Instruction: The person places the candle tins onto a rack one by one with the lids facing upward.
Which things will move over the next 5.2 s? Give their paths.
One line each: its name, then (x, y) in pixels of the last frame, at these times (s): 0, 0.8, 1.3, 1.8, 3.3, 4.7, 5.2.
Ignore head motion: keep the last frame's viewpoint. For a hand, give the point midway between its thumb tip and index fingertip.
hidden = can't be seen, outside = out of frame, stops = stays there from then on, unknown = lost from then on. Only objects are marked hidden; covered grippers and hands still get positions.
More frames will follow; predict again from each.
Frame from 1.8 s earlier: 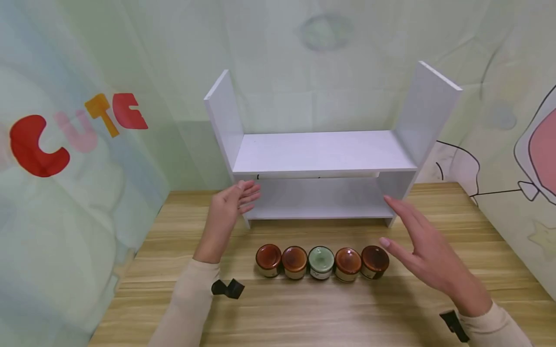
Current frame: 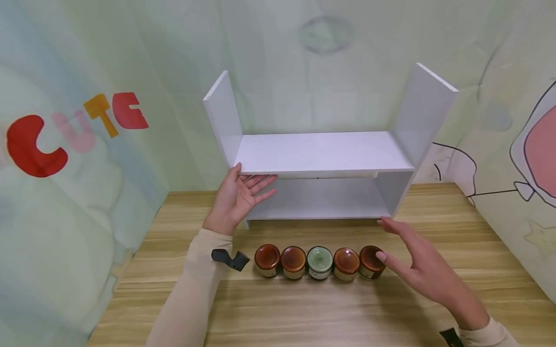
right hand: (368, 235) (366, 237) (366, 240) (365, 244) (363, 250) (358, 256) (357, 257)

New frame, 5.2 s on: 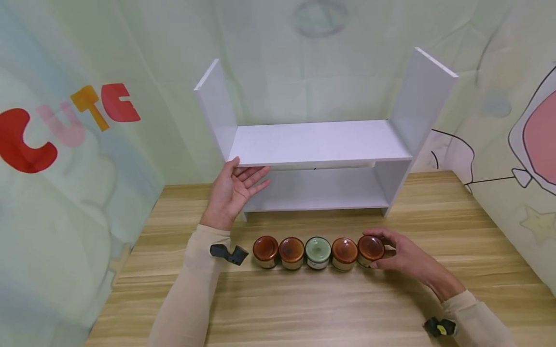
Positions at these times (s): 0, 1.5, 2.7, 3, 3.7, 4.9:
right hand: (355, 248) (359, 249) (364, 248) (365, 247) (369, 247) (371, 247)

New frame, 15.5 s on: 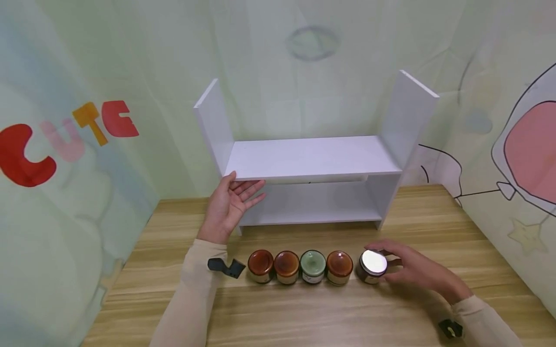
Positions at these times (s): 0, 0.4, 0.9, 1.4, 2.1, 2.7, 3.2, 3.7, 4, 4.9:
amber candle jar with silver lid: (372, 267) (372, 266) (373, 266) (373, 267) (373, 267) (373, 267) (374, 264) (375, 256) (374, 252) (379, 226)
right hand: (361, 261) (362, 261) (361, 262) (361, 261) (361, 261) (360, 261) (361, 258) (363, 249) (363, 245) (366, 217)

